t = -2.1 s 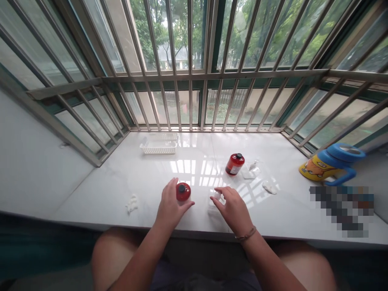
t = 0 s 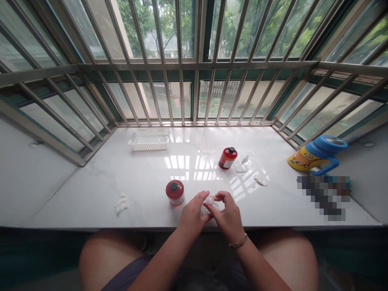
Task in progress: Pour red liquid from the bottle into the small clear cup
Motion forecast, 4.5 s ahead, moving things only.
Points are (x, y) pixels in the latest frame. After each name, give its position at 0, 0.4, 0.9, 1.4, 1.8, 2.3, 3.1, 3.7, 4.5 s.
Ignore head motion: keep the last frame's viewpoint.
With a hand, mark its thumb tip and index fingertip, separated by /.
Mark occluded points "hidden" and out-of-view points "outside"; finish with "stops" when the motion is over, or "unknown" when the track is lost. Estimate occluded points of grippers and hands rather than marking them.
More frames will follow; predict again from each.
right hand: (208, 203)/(216, 197) (212, 207)/(217, 195) (213, 212)/(224, 192) (212, 215)/(222, 194) (211, 215)/(221, 195) (209, 218)/(219, 195) (209, 208)/(220, 187) (206, 209)/(216, 188) (208, 208)/(220, 186)

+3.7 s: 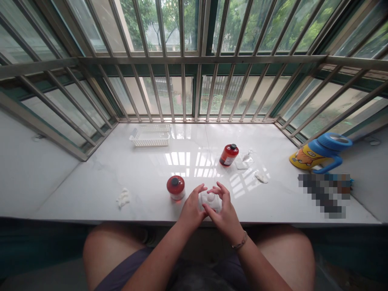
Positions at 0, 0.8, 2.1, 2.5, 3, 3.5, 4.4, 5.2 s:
white pump cap with tube: (211, 196) (211, 196) (222, 193) (237, 193) (216, 198) (222, 203) (265, 185) (270, 179)
right hand: (206, 204)/(217, 184) (208, 202)/(221, 182) (222, 198)/(238, 179) (235, 196)/(252, 180) (218, 205)/(230, 187) (219, 209)/(234, 192) (258, 186)/(276, 181) (262, 177)/(274, 174)

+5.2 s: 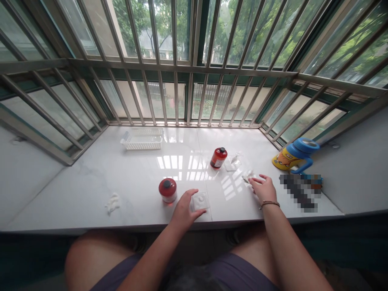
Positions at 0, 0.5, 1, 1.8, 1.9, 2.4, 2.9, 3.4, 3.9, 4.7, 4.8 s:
small black bottle cap: (167, 184) (167, 184) (167, 184) (171, 185) (170, 186) (170, 185) (170, 185) (169, 185) (169, 185) (174, 177) (183, 173)
left hand: (202, 210)/(198, 191) (202, 211)/(199, 191) (182, 211)/(174, 196) (176, 192)/(169, 174) (177, 191)/(169, 174) (178, 193)/(169, 174) stops
right hand: (248, 178)/(259, 176) (249, 181)/(251, 176) (209, 194)/(209, 188) (171, 191)/(167, 180) (172, 192)/(169, 176) (172, 191)/(174, 174) (172, 191)/(169, 175) (171, 191)/(167, 172) (170, 192)/(170, 166) (175, 182)/(176, 162) (183, 176)/(184, 162)

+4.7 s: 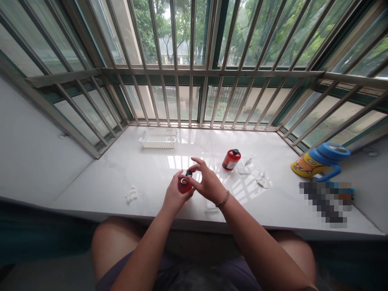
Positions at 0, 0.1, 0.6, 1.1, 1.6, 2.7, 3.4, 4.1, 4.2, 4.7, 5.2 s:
red bottle with label: (185, 185) (185, 186) (185, 186) (185, 186) (185, 185) (184, 186) (217, 223) (239, 233) (240, 233) (225, 216) (246, 222)
small clear square container: (212, 206) (212, 206) (212, 206) (212, 206) (213, 201) (225, 196) stops
small black bottle cap: (189, 173) (197, 171) (212, 174) stops
left hand: (193, 189)/(183, 172) (193, 189)/(183, 172) (193, 189)/(186, 176) (193, 189)/(186, 177) (194, 188)/(186, 177) (193, 193)/(184, 176) (229, 239)/(217, 204) (254, 280)/(236, 208) (252, 269)/(238, 209) (237, 232)/(223, 201) (237, 227)/(231, 200)
right hand: (190, 178)/(192, 159) (197, 173)/(198, 160) (210, 175)/(210, 176) (212, 168)/(212, 168) (211, 211)/(211, 185) (230, 203)/(239, 189) (209, 234)/(214, 206) (247, 218)/(221, 212) (248, 218)/(221, 212) (231, 233)/(229, 208) (228, 227)/(242, 210)

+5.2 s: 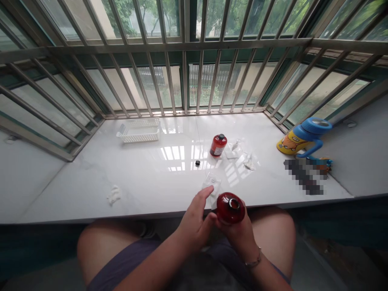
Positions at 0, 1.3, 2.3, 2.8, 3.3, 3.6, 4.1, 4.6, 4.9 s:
red bottle with label: (230, 209) (241, 201) (210, 204) (216, 199) (216, 185) (213, 189) (215, 193) (214, 195) (214, 196)
small clear square container: (212, 185) (202, 191) (181, 210) (183, 210) (185, 210) (184, 209) (194, 201) (190, 203) (186, 204)
left hand: (220, 218)/(214, 190) (205, 198)/(201, 180) (186, 217)/(179, 195) (189, 219)/(179, 195) (191, 220)/(181, 196) (191, 218)/(181, 195) (201, 210)/(194, 184) (198, 213)/(191, 187) (195, 215)/(187, 188)
right hand: (214, 216)/(228, 197) (226, 207)/(240, 192) (212, 208)/(213, 190) (207, 207)/(217, 187) (205, 191)/(221, 177) (207, 199)/(220, 180) (207, 200)/(218, 184) (212, 200)/(217, 183) (216, 200)/(216, 183)

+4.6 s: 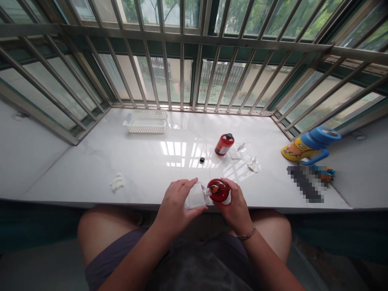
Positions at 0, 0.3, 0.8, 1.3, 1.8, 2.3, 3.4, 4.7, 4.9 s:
left hand: (202, 206)/(198, 180) (200, 208)/(194, 181) (198, 209)/(193, 183) (198, 209)/(191, 183) (197, 208)/(189, 184) stops
right hand: (216, 196)/(223, 180) (219, 197)/(222, 180) (220, 197)/(220, 180) (224, 195)/(220, 179) (224, 192)/(221, 178) stops

